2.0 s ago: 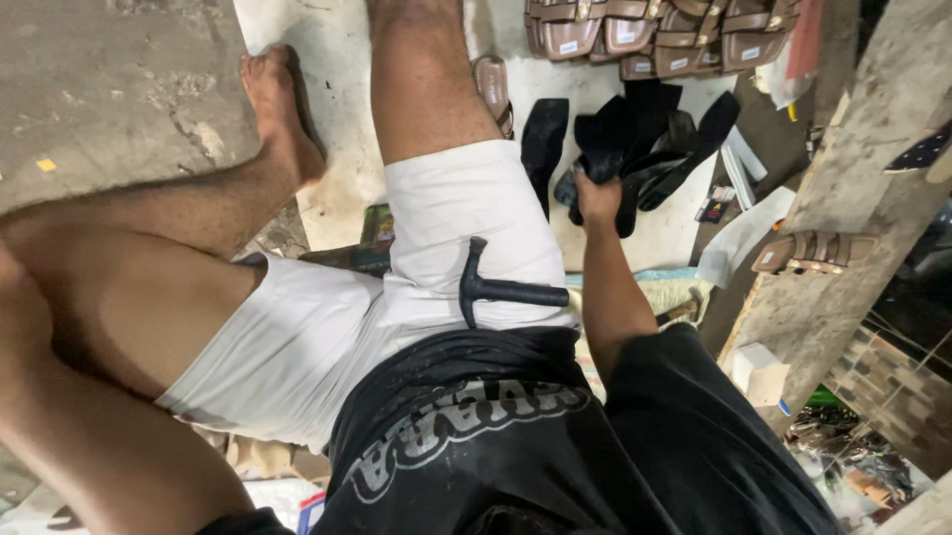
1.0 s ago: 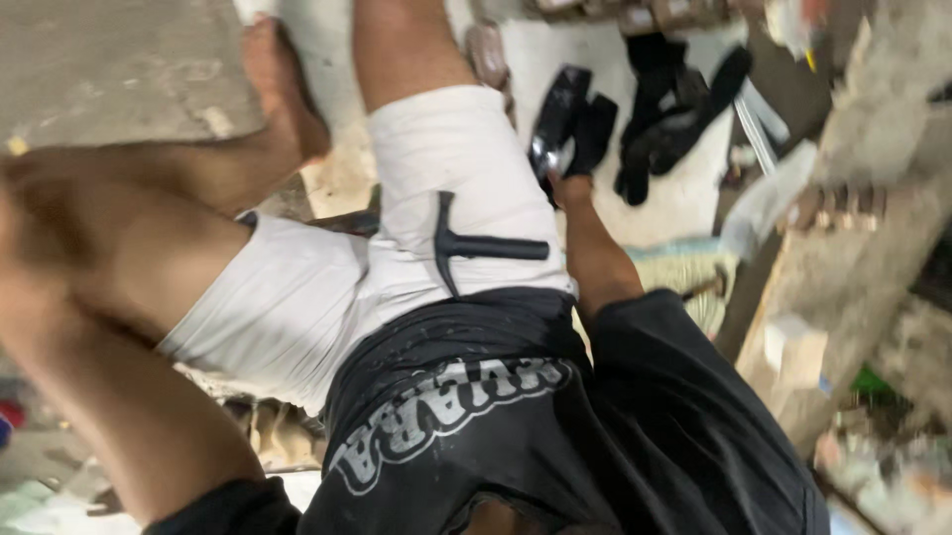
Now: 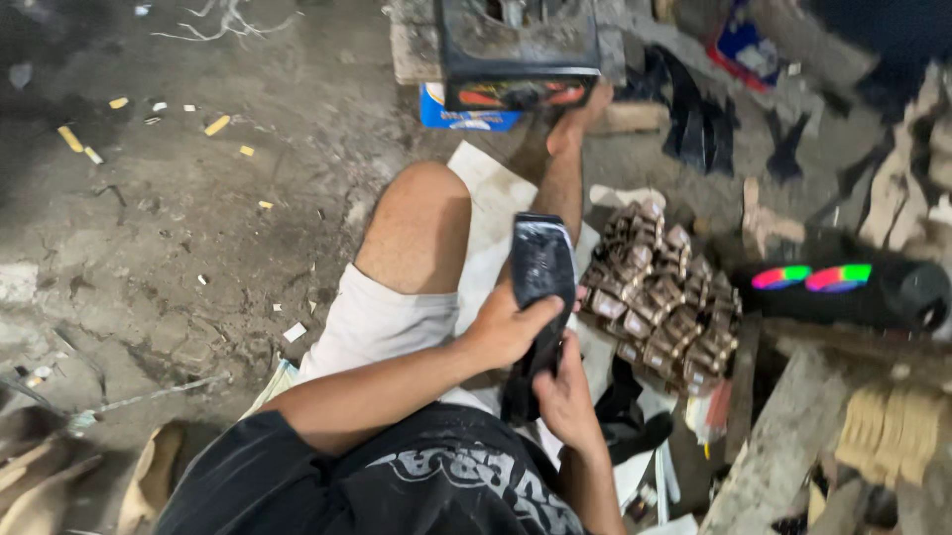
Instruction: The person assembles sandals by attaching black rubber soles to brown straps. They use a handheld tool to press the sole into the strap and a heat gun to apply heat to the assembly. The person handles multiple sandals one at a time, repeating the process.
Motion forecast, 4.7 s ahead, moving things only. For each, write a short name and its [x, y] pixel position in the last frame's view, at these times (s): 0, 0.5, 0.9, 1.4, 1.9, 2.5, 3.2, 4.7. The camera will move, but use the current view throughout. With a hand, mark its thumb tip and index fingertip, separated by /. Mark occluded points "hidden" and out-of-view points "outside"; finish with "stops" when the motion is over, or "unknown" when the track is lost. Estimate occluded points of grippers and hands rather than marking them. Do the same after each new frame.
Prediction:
black rubber sole: [538, 305] [494, 272] [540, 119] [575, 21] hidden hidden hidden hidden
black rubber sole: [730, 443] [730, 443] [730, 443] [730, 443] [730, 443] [730, 443] [730, 443] [735, 482]
black rubber sole: [664, 465] [664, 465] [664, 465] [664, 465] [664, 465] [608, 451] [521, 383] [521, 383]
left hand: [562, 297]/[578, 283] [518, 254]/[497, 203] [488, 83]/[482, 48] [511, 63]/outside unknown
right hand: [536, 371]/[549, 327] [513, 336]/[530, 309] [599, 193]/[619, 169] [618, 45]/[644, 34] [655, 305]/[659, 305] [592, 451]/[613, 485] [585, 419]/[602, 437] [668, 463]/[692, 496]

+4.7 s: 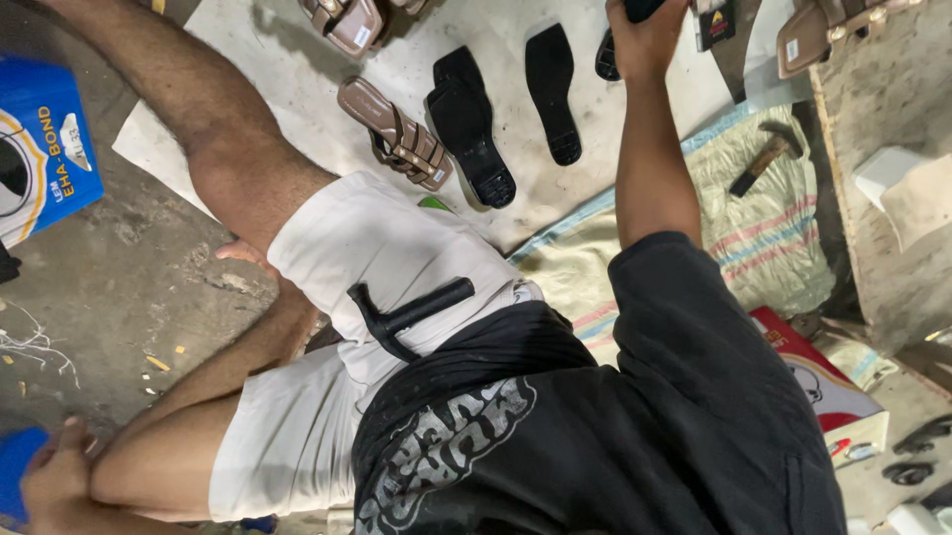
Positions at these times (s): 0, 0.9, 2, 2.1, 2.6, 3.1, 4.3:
black rubber sole: [625, 27] [318, 372] [195, 505] [182, 510] outside outside outside
left hand: [75, 414]/[79, 422] [205, 422]/outside [237, 430]/[207, 384] [222, 427]/[179, 399] [104, 449]/outside outside outside
right hand: [607, 3]/outside [415, 266]/[375, 244] [288, 278]/[255, 231] [280, 283]/[248, 233] [22, 363]/outside outside outside

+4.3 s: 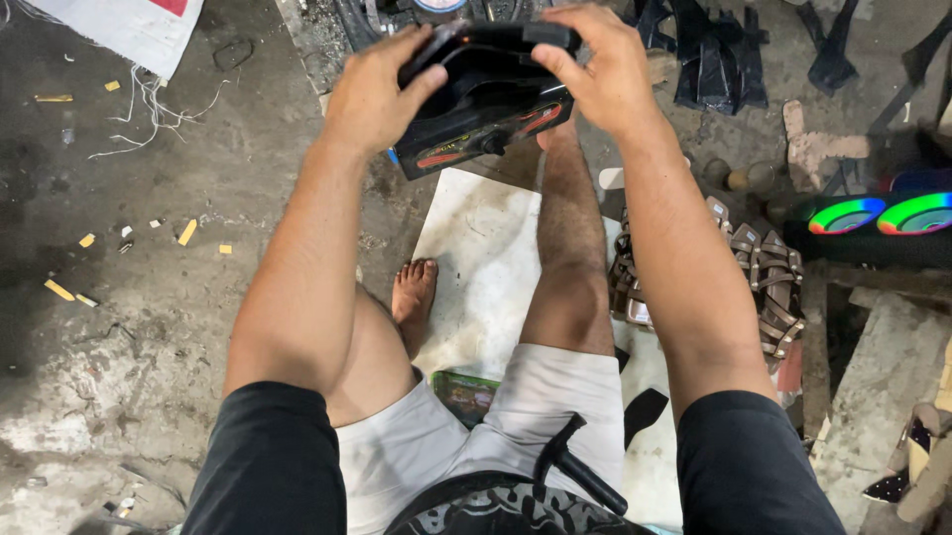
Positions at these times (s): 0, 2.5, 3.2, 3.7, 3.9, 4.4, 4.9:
black rubber sole: [488, 39] [388, 37] [398, 24] [594, 370] [576, 364] [615, 408] [615, 408]
brown strapped sandal upper: hidden hidden hidden hidden hidden outside [804, 532]
left hand: [441, 79]/[421, 22] [385, 50]/[344, 30] [371, 45]/[342, 1] [538, 303]/[521, 306] [517, 306]/[503, 311] [549, 300]/[533, 288] [684, 527]/[796, 512]

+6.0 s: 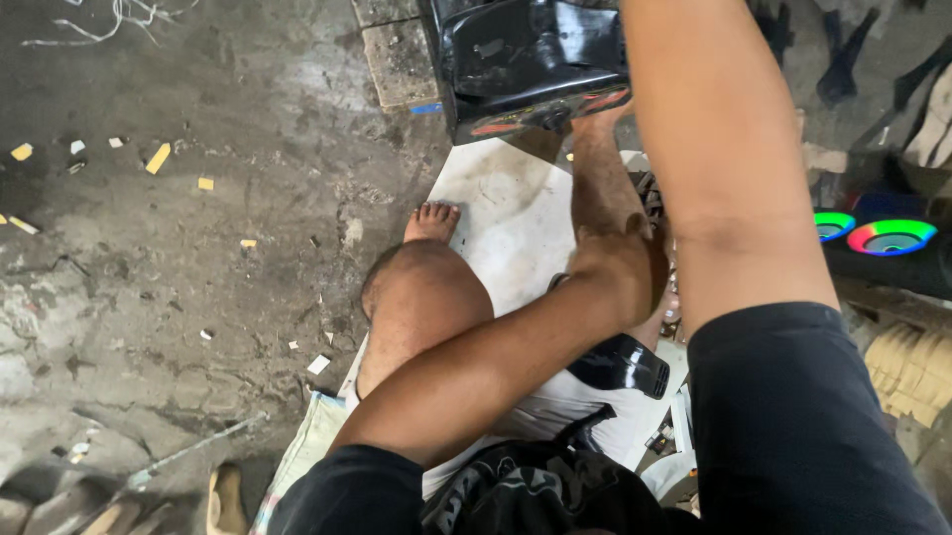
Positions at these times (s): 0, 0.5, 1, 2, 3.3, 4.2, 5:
black rubber sole: [613, 361] [613, 361] [613, 361] [855, 449] [606, 532] [586, 490] [645, 465]
brown strapped sandal upper: hidden hidden [668, 147] [580, 442] [564, 501] [632, 492] [632, 433]
left hand: [647, 284]/[658, 229] [655, 294]/[655, 229] [687, 159]/[633, 61] [591, 403]/[607, 361] [571, 521]/[614, 422] [563, 437]/[570, 390] [603, 496]/[576, 447]

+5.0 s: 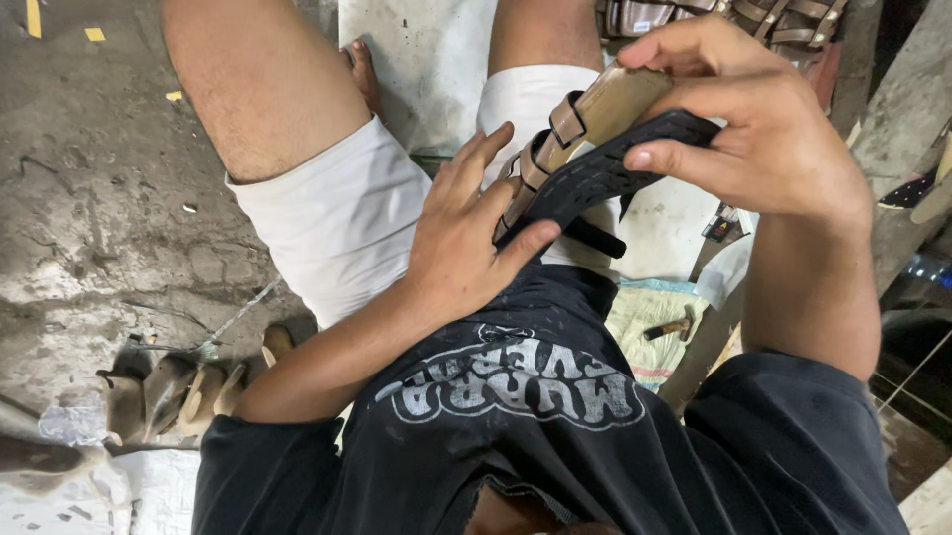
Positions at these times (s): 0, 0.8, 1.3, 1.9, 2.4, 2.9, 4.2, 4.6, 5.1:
black rubber sole: [598, 175] [584, 173] [562, 199] [596, 226] [548, 205] [544, 208] [552, 110] [554, 115] [666, 123]
brown strapped sandal upper: [573, 137] [555, 127] [545, 151] [578, 180] [550, 144] [556, 141] [434, 115] [533, 131] [611, 142]
left hand: [550, 230]/[515, 186] [527, 188]/[503, 157] [547, 216]/[498, 120] [593, 244]/[605, 195] [518, 178]/[529, 152] [530, 145]/[529, 136] [556, 134]/[548, 118] [557, 140]/[540, 119] [612, 143]/[600, 96]
right hand: [636, 166]/[644, 127] [623, 136]/[645, 113] [619, 180]/[641, 149] [618, 223]/[644, 187] [620, 165]/[634, 147] [595, 167]/[652, 122] [563, 143]/[575, 105] [585, 145]/[585, 115] [687, 173]/[687, 115]

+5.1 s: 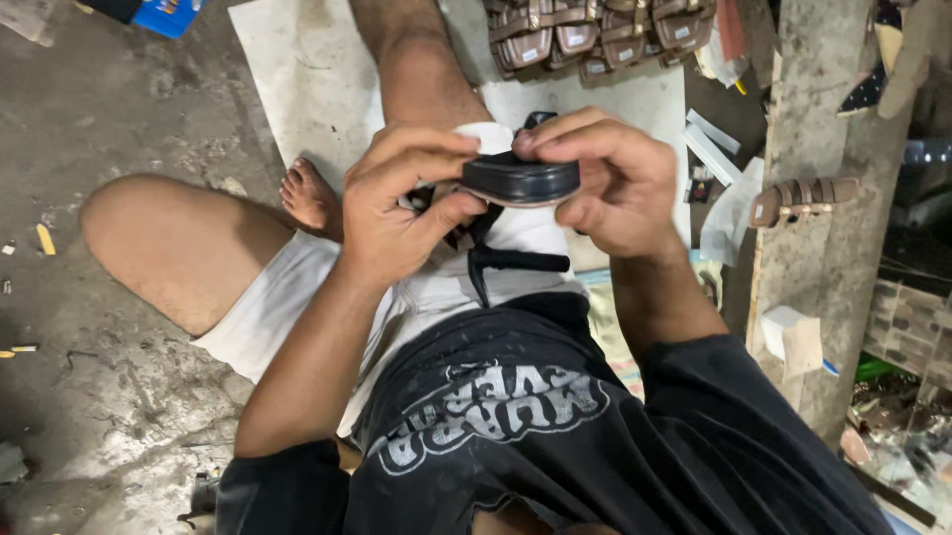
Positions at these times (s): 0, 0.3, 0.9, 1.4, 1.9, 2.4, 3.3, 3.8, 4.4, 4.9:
black rubber sole: [513, 178] [484, 186] [408, 214] [394, 231] hidden hidden [348, 161] [372, 214] [400, 273] [422, 282]
brown strapped sandal upper: [483, 201] [490, 253] [437, 218] [447, 225] [430, 127] [418, 178] [411, 246] [388, 250] [375, 273] [400, 282]
black T-shaped hand tool: [510, 260] [510, 260] [510, 260] [510, 260] [510, 260] [510, 260] [510, 260] [510, 260] [508, 257] [511, 315]
left hand: [486, 201]/[465, 162] [486, 269]/[461, 210] [404, 252]/[371, 214] [412, 227]/[390, 210] [349, 206]/[358, 174] [417, 216]/[405, 175] [378, 260]/[373, 197] [314, 213]/[328, 165] [425, 305]/[332, 193] [436, 339]/[352, 213]
right hand: [557, 210]/[543, 159] [498, 267]/[487, 213] [441, 214]/[433, 191] [419, 222]/[421, 215] [450, 224]/[449, 207] [460, 224]/[437, 206] [447, 271]/[430, 255] [448, 283]/[424, 257] [513, 265]/[490, 239] [475, 329]/[467, 314]

